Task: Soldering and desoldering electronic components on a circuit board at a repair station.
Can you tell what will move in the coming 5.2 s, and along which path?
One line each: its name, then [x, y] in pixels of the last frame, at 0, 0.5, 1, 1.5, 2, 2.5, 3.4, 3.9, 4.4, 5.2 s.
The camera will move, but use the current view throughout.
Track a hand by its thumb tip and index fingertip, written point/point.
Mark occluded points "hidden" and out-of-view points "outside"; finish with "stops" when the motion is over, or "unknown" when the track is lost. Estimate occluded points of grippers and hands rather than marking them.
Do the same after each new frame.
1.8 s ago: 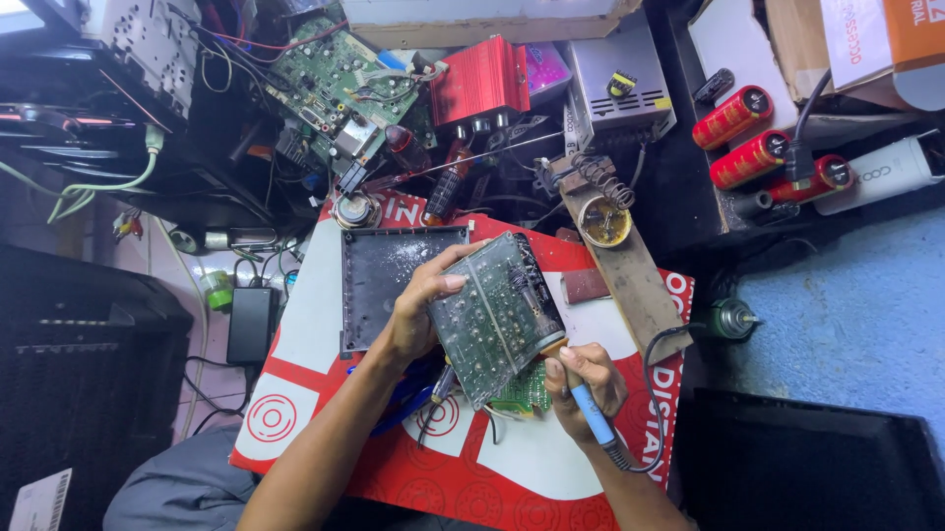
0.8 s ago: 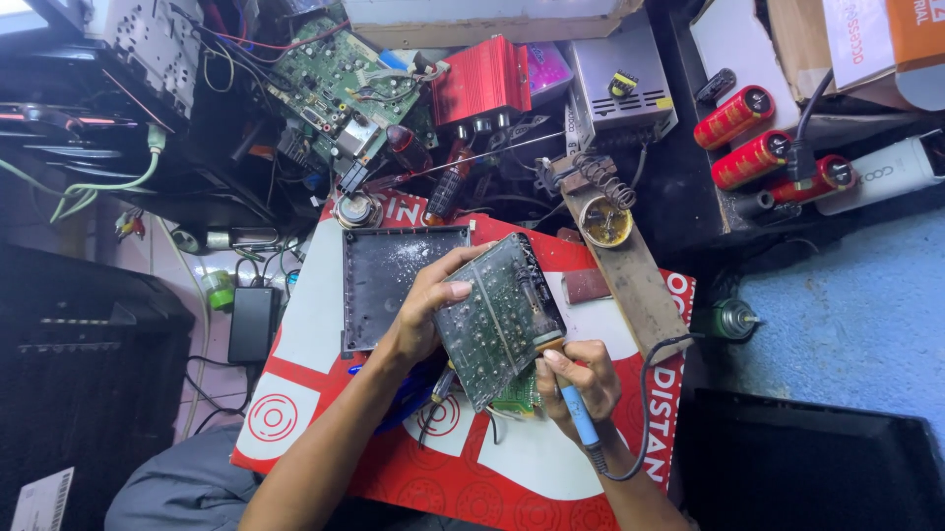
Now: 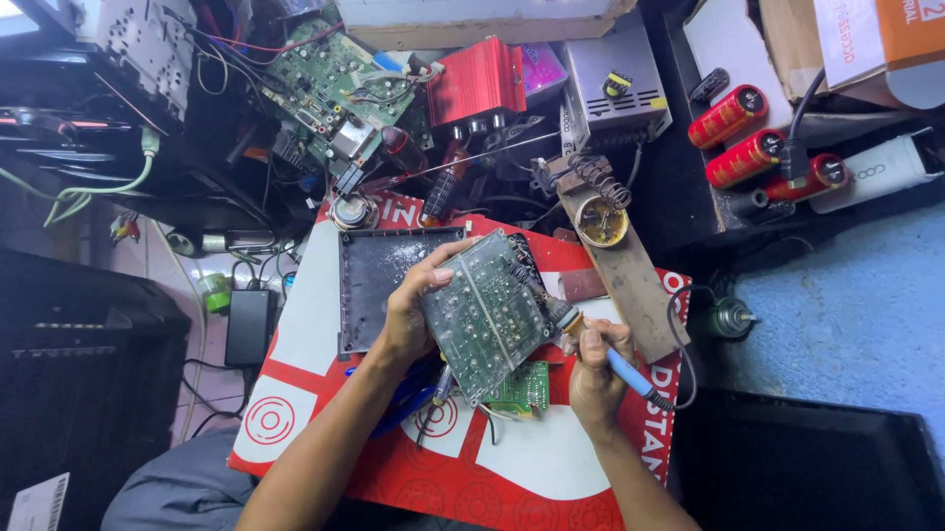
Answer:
soldering iron with blue handle: [591, 338] [585, 320] [588, 320] [590, 316] [590, 314] [593, 316] [594, 318] [591, 330] [587, 343] [590, 342]
right hand: [589, 331]/[584, 324] [591, 311]/[583, 306] [598, 312]/[591, 310] [598, 311]/[592, 310] [597, 307]/[591, 305] [600, 308]/[594, 308] [601, 309]/[595, 309] [589, 319]/[589, 321] [587, 337]/[583, 332] [593, 337]/[586, 331]

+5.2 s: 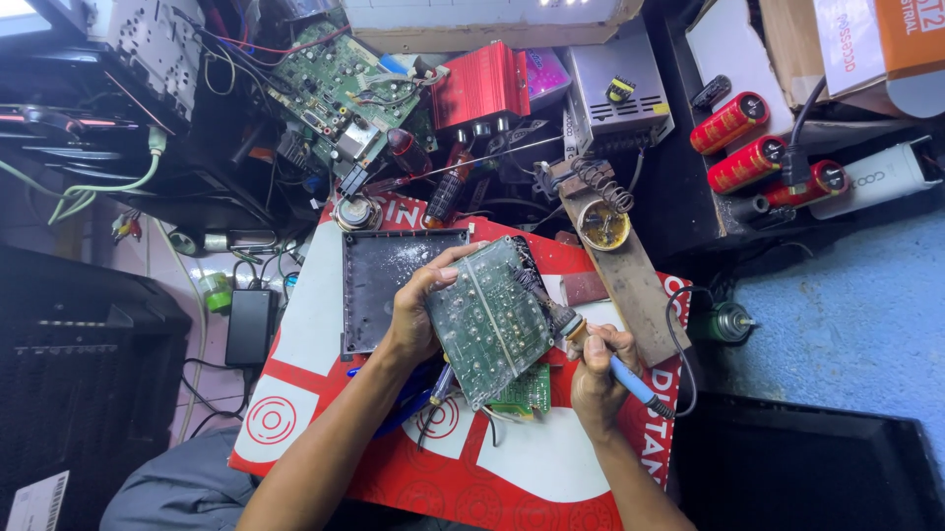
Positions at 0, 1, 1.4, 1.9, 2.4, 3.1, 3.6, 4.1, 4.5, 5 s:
soldering iron with blue handle: [591, 342] [573, 365] [573, 364] [578, 359] [568, 364] [572, 362] [576, 355] [576, 355] [577, 356] [592, 344]
right hand: [594, 338]/[587, 331] [566, 357]/[570, 354] [565, 356]/[569, 353] [571, 354]/[574, 347] [560, 358]/[566, 352] [565, 356]/[569, 349] [576, 354]/[577, 349] [575, 358]/[575, 349] [577, 358]/[574, 349] [591, 357]/[592, 338]

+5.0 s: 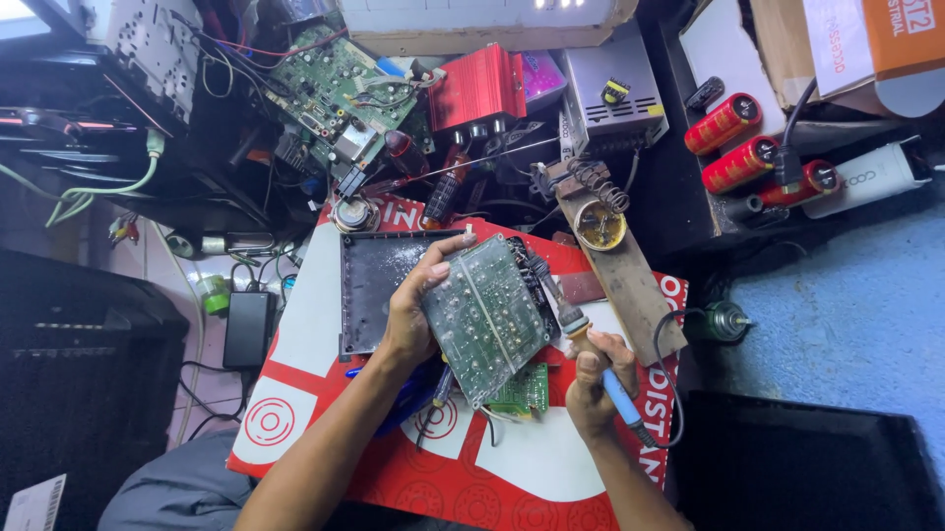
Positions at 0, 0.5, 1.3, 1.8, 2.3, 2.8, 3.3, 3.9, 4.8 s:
large green circuit board: [486, 319] [491, 309] [513, 312] [519, 312] [523, 315] [532, 322] stops
soldering iron with blue handle: [589, 345] [583, 338] [570, 323] [581, 322] [585, 319] [603, 316] [579, 329] [564, 328] [568, 332]
left hand: [442, 268]/[473, 240] [438, 272]/[467, 228] [480, 301]/[479, 248] [468, 298]/[485, 255] [493, 296]/[492, 252] [505, 306]/[498, 275] [486, 298]/[493, 267] [482, 274]/[485, 272] [410, 363]/[404, 362]
right hand: [588, 358]/[589, 340] [552, 356]/[564, 320] [506, 404]/[554, 323] [521, 389]/[566, 320] [534, 383]/[568, 321] [541, 387]/[585, 317] [531, 368]/[556, 328] [543, 344]/[538, 320] [544, 343]/[540, 319]

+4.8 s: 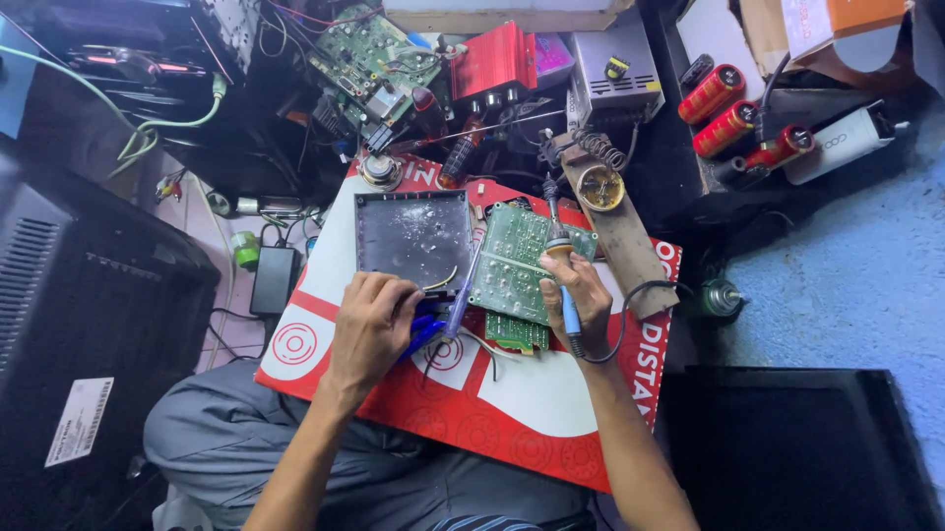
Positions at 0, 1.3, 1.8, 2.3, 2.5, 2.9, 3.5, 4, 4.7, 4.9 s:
purple-handled screwdriver: [458, 311] [458, 311] [458, 311] [458, 311] [458, 311] [446, 299] [434, 266] [437, 251] [440, 258] [440, 258]
blue-handled pliers: [422, 327] [422, 327] [424, 312] [421, 305] [420, 306] [413, 317] stops
left hand: [418, 291]/[413, 292] [420, 287]/[426, 276] [432, 333]/[431, 315] [424, 324]/[428, 311] [423, 324]/[427, 313] [467, 333]/[459, 315] [429, 301]/[434, 281] [437, 269]/[440, 262] [455, 319]/[450, 310] [455, 317]/[447, 312]

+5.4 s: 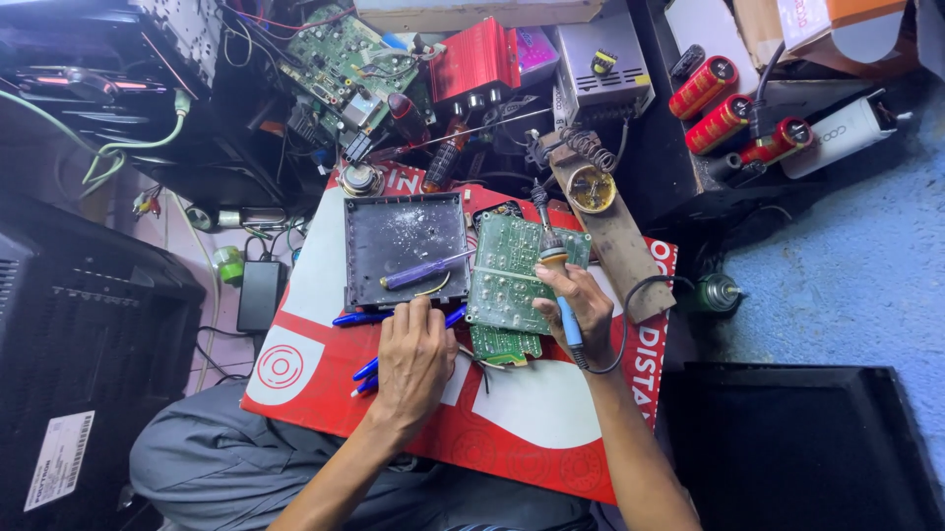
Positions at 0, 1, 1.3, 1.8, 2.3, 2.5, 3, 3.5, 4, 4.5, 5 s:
soldering iron with blue handle: [557, 279] [564, 278] [578, 273] [598, 228] [614, 243] [615, 245] [612, 247] [611, 248] [609, 246] [610, 252] [599, 254]
blue and yellow desoldering pump: [369, 382] [462, 160] [443, 168] [415, 177] [420, 178] [419, 181] [413, 187] [410, 187] [404, 183] [403, 183] [414, 183]
left hand: [444, 331]/[432, 329] [464, 164]/[468, 152] [470, 170]/[452, 140] [431, 171]/[432, 153] [440, 175]/[434, 161] [430, 171]/[435, 171] [352, 154]/[433, 194] [397, 168]/[426, 191] [404, 174]/[417, 178] [425, 170]/[411, 169] [441, 173]/[429, 172]
right hand: [530, 303]/[532, 271] [536, 305]/[537, 272] [561, 288]/[558, 271] [603, 234]/[604, 221] [624, 241]/[617, 234] [628, 242]/[619, 235] [625, 245]/[616, 240] [624, 245]/[615, 239] [621, 243]/[608, 237] [632, 252]/[612, 241] [618, 257]/[597, 245]

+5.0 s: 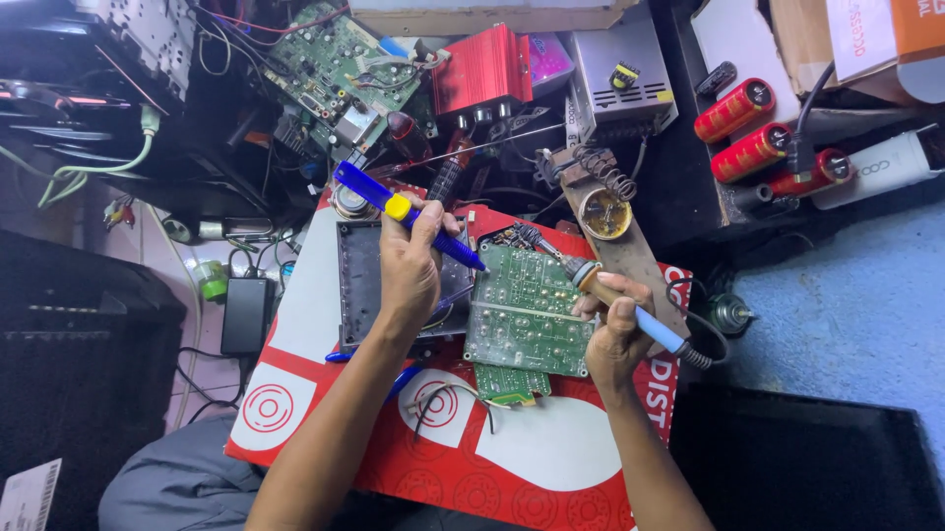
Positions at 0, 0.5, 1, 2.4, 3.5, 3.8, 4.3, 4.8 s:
right hand: [630, 298]/[607, 281] [627, 292]/[617, 285] [615, 288]/[602, 289] [617, 288]/[602, 286] [611, 284]/[605, 283] stops

